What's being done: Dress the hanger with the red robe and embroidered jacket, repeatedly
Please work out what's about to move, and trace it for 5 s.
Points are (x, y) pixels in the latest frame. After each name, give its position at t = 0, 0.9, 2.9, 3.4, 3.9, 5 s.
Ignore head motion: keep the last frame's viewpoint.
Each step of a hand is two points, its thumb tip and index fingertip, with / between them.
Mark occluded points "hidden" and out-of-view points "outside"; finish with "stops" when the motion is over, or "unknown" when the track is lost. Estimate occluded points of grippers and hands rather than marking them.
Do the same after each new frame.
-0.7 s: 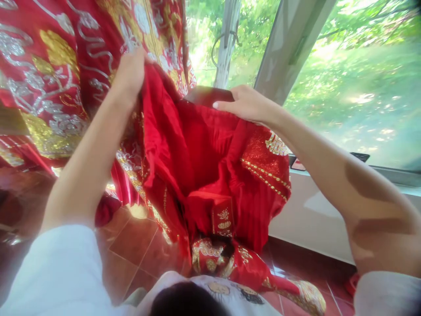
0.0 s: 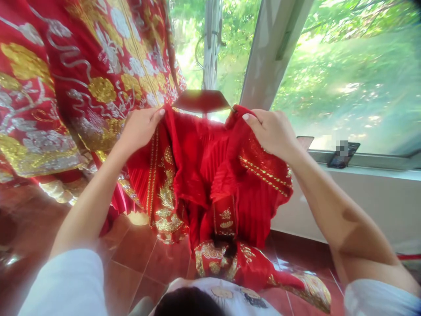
red pleated robe skirt with gold trim: (209, 176) (210, 175) (208, 172) (207, 170) (206, 175) (201, 173)
dark wooden clip hanger: (201, 100) (187, 99) (202, 102) (204, 99) (202, 102) (211, 100)
left hand: (166, 111)/(154, 128) (239, 95)/(231, 109) (165, 107)/(161, 108) unknown
right hand: (243, 116)/(252, 131) (272, 91)/(284, 110) (235, 109)/(239, 117) (225, 112)/(227, 119) (235, 110)/(228, 113) (246, 112)/(239, 108)

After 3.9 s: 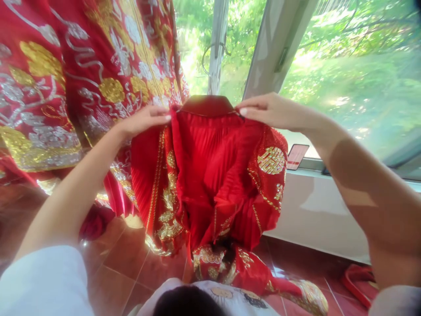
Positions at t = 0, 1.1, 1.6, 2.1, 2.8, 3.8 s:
red pleated robe skirt with gold trim: (209, 176) (204, 173) (208, 177) (212, 175) (217, 173) (213, 164)
left hand: (173, 116)/(173, 121) (120, 110)/(110, 123) (176, 122)/(174, 125) (175, 114)/(173, 125) (150, 115)/(156, 127) (201, 224)/(201, 230)
right hand: (239, 114)/(232, 116) (249, 116)/(242, 112) (251, 118)/(244, 116) (255, 115)/(253, 108) (206, 206)/(212, 207) (206, 227)/(205, 226)

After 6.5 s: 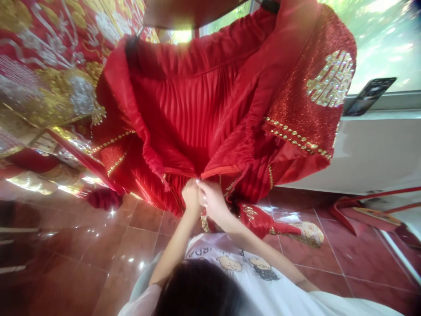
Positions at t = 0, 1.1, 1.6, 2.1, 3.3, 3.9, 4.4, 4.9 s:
red pleated robe skirt with gold trim: (214, 127) (211, 126) (212, 122) (206, 123) (202, 149) (201, 135) (204, 135) (204, 132)
right hand: (195, 179)/(199, 189) (197, 170)/(197, 179) (195, 168)/(196, 178) (198, 160)/(194, 170) (271, 42)/(255, 44) (214, 149)/(209, 147) (199, 166)/(205, 172) (201, 177)/(210, 189)

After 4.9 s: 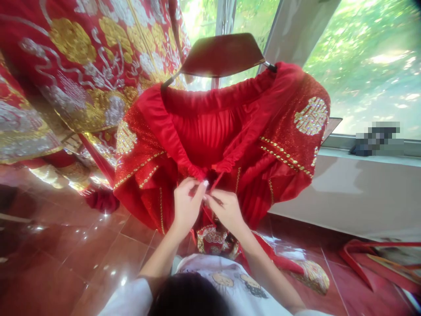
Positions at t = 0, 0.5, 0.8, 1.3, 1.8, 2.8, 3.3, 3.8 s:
red pleated robe skirt with gold trim: (214, 154) (213, 153) (212, 153) (214, 154) (214, 152) (214, 152) (211, 164) (215, 167)
left hand: (203, 183)/(206, 187) (218, 212)/(220, 214) (200, 200)/(204, 195) (210, 194)/(212, 194) (200, 187)/(189, 186) (181, 202)/(186, 195) (211, 174)/(193, 188) (78, 119)/(78, 129)
right hand: (205, 194)/(212, 208) (208, 196)/(205, 204) (210, 199)/(204, 204) (207, 202)/(204, 210) (202, 202)/(201, 212) (204, 205)/(201, 212) (228, 178)/(228, 179) (317, 112)/(324, 113)

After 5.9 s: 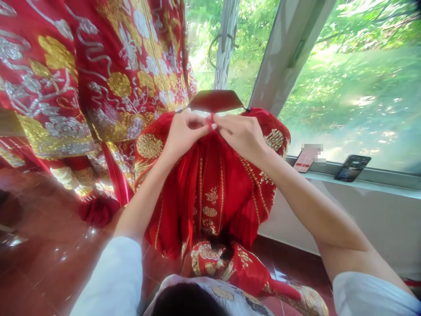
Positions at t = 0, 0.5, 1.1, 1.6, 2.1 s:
left hand: (221, 126)/(210, 131) (194, 137)/(195, 138) (187, 136)/(184, 141) (185, 139)/(183, 143) (196, 133)/(195, 128)
right hand: (218, 126)/(206, 124) (218, 130)/(215, 136) (226, 131)/(226, 134) (232, 139)/(235, 139) (224, 131)/(233, 132)

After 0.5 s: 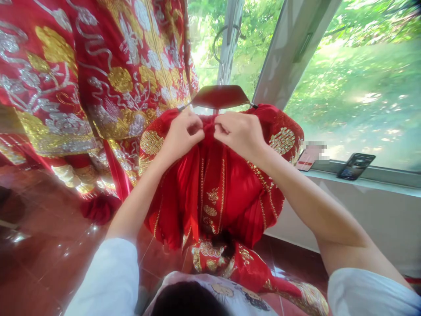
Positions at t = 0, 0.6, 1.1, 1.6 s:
left hand: (198, 134)/(199, 136) (190, 134)/(188, 138) (188, 137)/(187, 141) (200, 130)/(199, 125)
right hand: (222, 127)/(220, 133) (231, 128)/(232, 131) (238, 137)/(241, 136) (229, 129)/(238, 129)

